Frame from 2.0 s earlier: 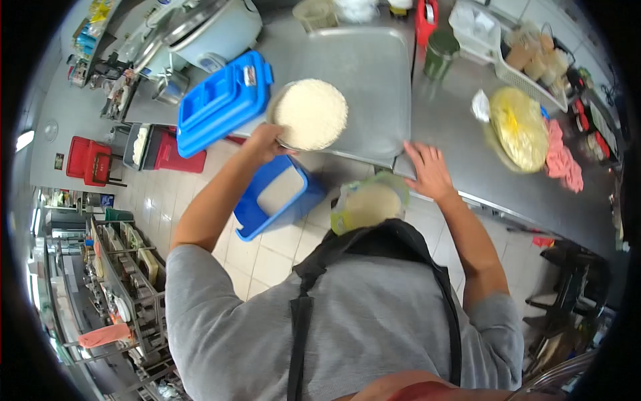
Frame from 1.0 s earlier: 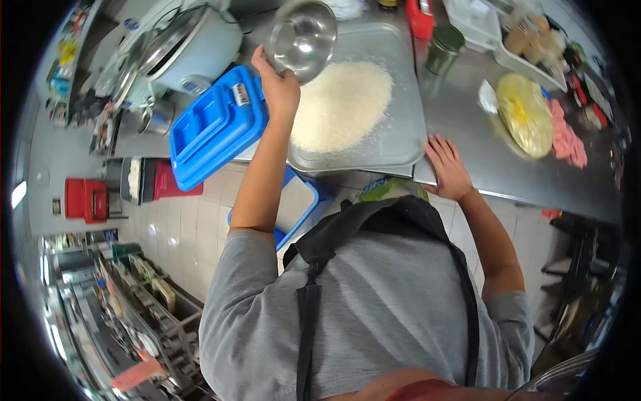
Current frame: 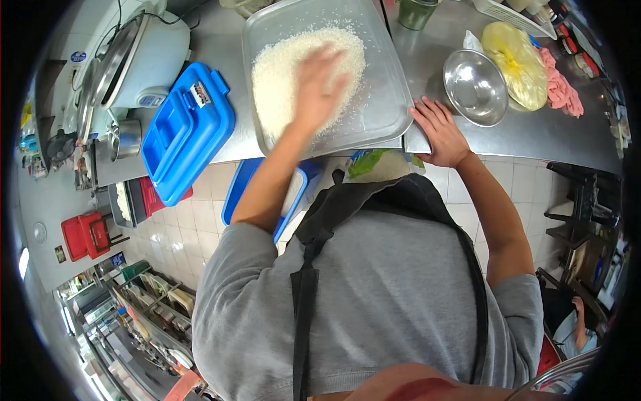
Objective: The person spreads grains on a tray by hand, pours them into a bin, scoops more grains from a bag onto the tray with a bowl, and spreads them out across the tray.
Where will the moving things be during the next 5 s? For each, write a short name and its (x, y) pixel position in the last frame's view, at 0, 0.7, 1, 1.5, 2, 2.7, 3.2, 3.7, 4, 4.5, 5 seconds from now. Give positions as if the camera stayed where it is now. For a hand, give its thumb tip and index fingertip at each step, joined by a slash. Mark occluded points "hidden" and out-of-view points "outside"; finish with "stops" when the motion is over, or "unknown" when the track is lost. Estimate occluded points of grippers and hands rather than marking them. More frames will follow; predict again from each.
left hand: (348, 79)/(342, 54) (330, 45)/(324, 23) (320, 26)/(307, 10) (377, 59)/(370, 34) (336, 29)/(328, 11) (287, 78)/(275, 60) (369, 94)/(357, 66) (325, 61)/(317, 40) (332, 105)/(318, 77) (375, 129)/(383, 108) (308, 111)/(300, 84)

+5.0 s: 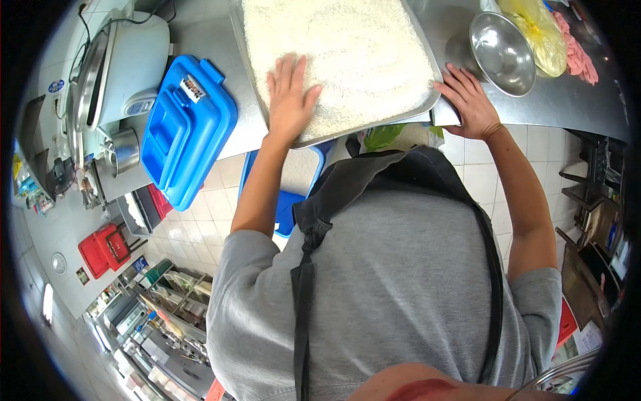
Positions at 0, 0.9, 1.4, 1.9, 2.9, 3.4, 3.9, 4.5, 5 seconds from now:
left hand: (321, 88)/(307, 60) (321, 51)/(308, 31) (329, 100)/(340, 86) (335, 23)/(313, 4) (375, 31)/(383, 17) (322, 10)/outside outside outside outside

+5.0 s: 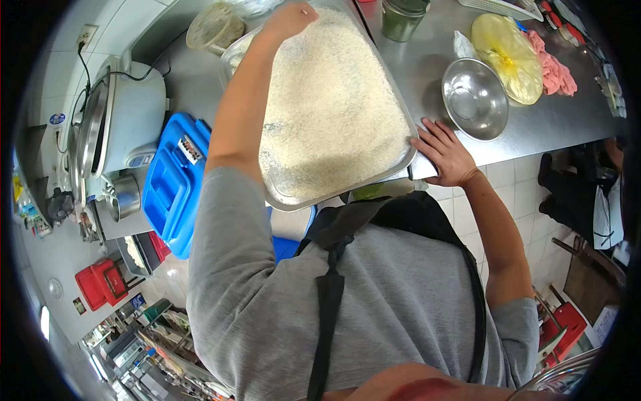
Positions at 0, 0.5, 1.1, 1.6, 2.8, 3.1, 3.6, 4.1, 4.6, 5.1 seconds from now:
rectangular metal tray: (320, 104) (320, 104) (320, 104) (320, 104) (320, 104) (320, 104) (316, 96) (322, 137) (341, 237) (328, 276)
left hand: (318, 23)/(313, 15) (333, 83)/(333, 66) (354, 142)/(338, 111) (309, 88)/(296, 64) (324, 169)/(319, 148) (294, 186)/(294, 173) (264, 191)/(249, 179) (288, 232)/(278, 225) (338, 313)/(329, 301) (343, 328)/(337, 321)
right hand: (430, 179)/(411, 138) (429, 178)/(411, 139) (429, 179)/(411, 139) (427, 177)/(411, 138) (426, 175)/(411, 139) (425, 175)/(410, 138) (425, 176)/(412, 141) (432, 197)/(428, 172) (426, 244)/(416, 239) (375, 250)/(375, 246)

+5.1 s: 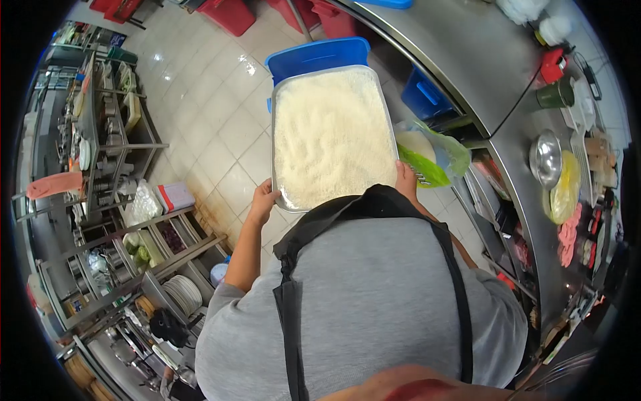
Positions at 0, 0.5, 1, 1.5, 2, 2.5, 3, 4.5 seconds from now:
stainless steel bowl: (546, 158) (546, 158) (546, 158) (546, 158) (546, 158) (546, 158) hidden (429, 161)
rectangular metal tray: (333, 137) (323, 97) (319, 84) (324, 109) (390, 99) (478, 68) stops
left hand: (280, 193)/(283, 180) (276, 123)/(280, 121) (264, 93)/(269, 98) (274, 149)/(272, 140) (309, 145)/(311, 135) (384, 62)/(384, 55) (427, 158)/(433, 154) (418, 156)/(428, 149)
right hand: (397, 160)/(394, 162) (375, 93)/(381, 103) (370, 76)/(370, 83) (374, 114)/(382, 108) (437, 181)/(446, 172) (498, 155)/(506, 145) (509, 192)/(511, 167) (508, 190)/(511, 165)

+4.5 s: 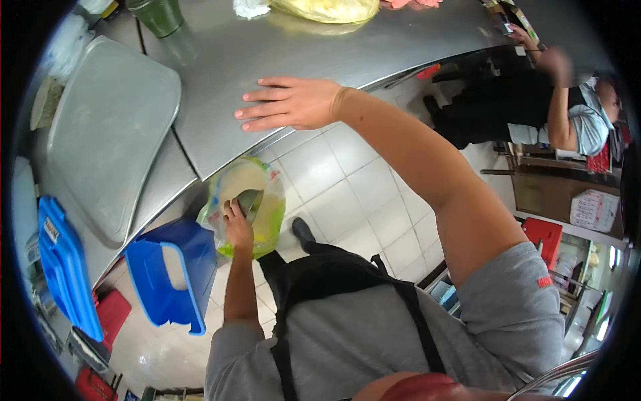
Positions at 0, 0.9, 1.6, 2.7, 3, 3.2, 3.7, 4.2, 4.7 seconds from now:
stainless steel bowl: (248, 205) (246, 189) (251, 192) (241, 200) (232, 210) (232, 212) (232, 227) (95, 233) (54, 156)
left hand: (242, 215)/(234, 199) (244, 200)/(233, 187) (244, 208)/(240, 199) (231, 217)/(231, 212) (220, 227)/(220, 220) (220, 231)/(220, 222) (215, 249)/(217, 237) (89, 268)/(92, 251) (47, 190)/(36, 171)
right hand: (293, 120)/(244, 129) (297, 123)/(248, 129) (294, 114)/(250, 124) (299, 125)/(241, 102) unknown

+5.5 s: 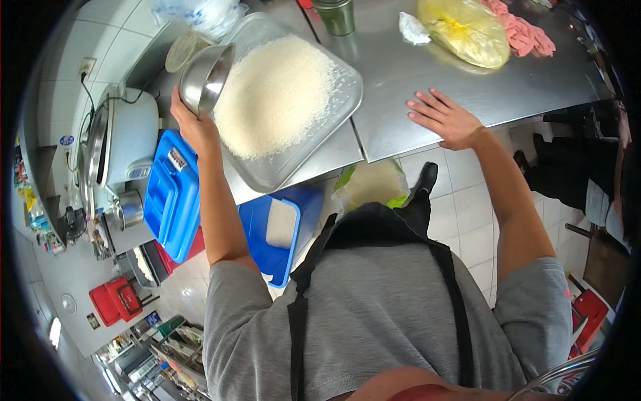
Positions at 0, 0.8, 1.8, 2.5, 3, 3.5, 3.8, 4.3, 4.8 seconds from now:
stainless steel bowl: (206, 80) (423, 52) (423, 44) stops
rectangular metal tray: (280, 100) (280, 100) (271, 99) (280, 121) stops
left hand: (195, 107)/(179, 82) (410, 67)/(414, 73) (314, 159)/(310, 157) (306, 186)/(303, 184) (302, 127)/(291, 109) (292, 155)/(284, 133) (285, 105)/(273, 85) (268, 68)/(254, 58) (306, 44)/(293, 30)
right hand: (444, 143)/(411, 115) (445, 146)/(416, 116) (442, 146)/(412, 118) (414, 109)/(422, 96) (416, 108)/(420, 96) (410, 110)/(404, 93) (409, 111)/(398, 95) stops

